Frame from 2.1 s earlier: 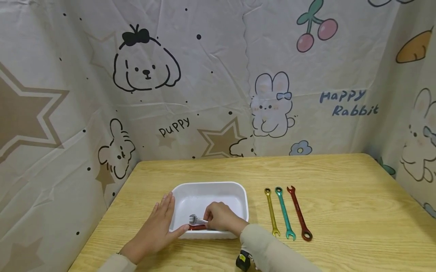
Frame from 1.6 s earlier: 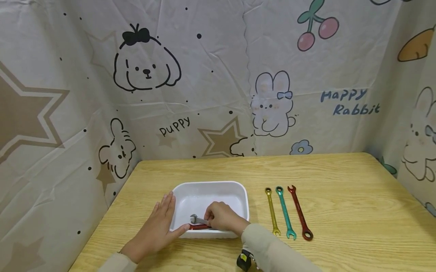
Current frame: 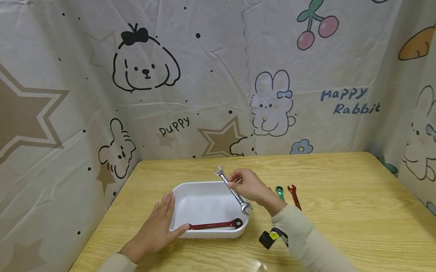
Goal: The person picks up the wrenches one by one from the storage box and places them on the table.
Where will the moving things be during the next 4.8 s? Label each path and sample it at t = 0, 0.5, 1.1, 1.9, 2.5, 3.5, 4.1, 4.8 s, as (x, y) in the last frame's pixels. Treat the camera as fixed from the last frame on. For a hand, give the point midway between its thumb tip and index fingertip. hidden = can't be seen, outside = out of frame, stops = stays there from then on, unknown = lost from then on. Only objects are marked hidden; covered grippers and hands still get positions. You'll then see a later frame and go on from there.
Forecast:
silver wrench: (234, 191) (278, 186) (309, 202) (313, 209) stops
right hand: (228, 183) (271, 177) (303, 192) (308, 200) (308, 200) (310, 201) (310, 201) (278, 179)

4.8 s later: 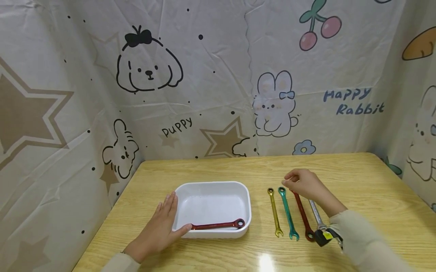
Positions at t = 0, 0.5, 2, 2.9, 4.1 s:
red ratchet wrench: (217, 225) (217, 225) (214, 226) (215, 223) (218, 201)
right hand: (281, 180) (233, 193) (212, 224) (213, 222) (213, 198)

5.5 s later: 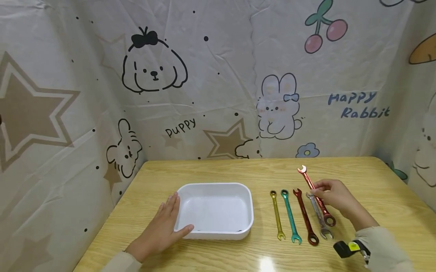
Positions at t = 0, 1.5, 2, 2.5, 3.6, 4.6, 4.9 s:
red ratchet wrench: (316, 194) (336, 215) stops
right hand: (308, 188) (329, 208) (331, 209) (331, 211) (332, 211) (253, 194) (227, 210)

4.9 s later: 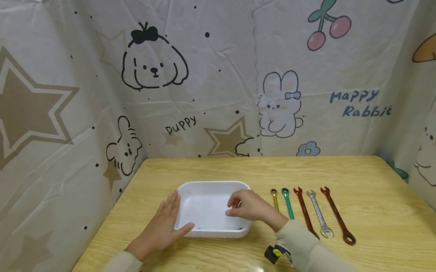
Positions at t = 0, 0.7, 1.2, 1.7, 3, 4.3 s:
purple ratchet wrench: hidden hidden (216, 228) (216, 226) (234, 199) (330, 189)
right hand: (228, 209) (217, 225) (217, 226) (216, 224) (230, 194) (324, 182)

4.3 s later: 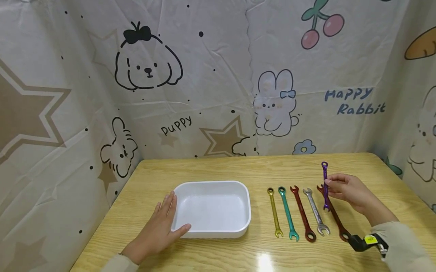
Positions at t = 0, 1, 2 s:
purple ratchet wrench: (326, 187) (344, 207) (346, 209)
right hand: (320, 180) (337, 200) (341, 202)

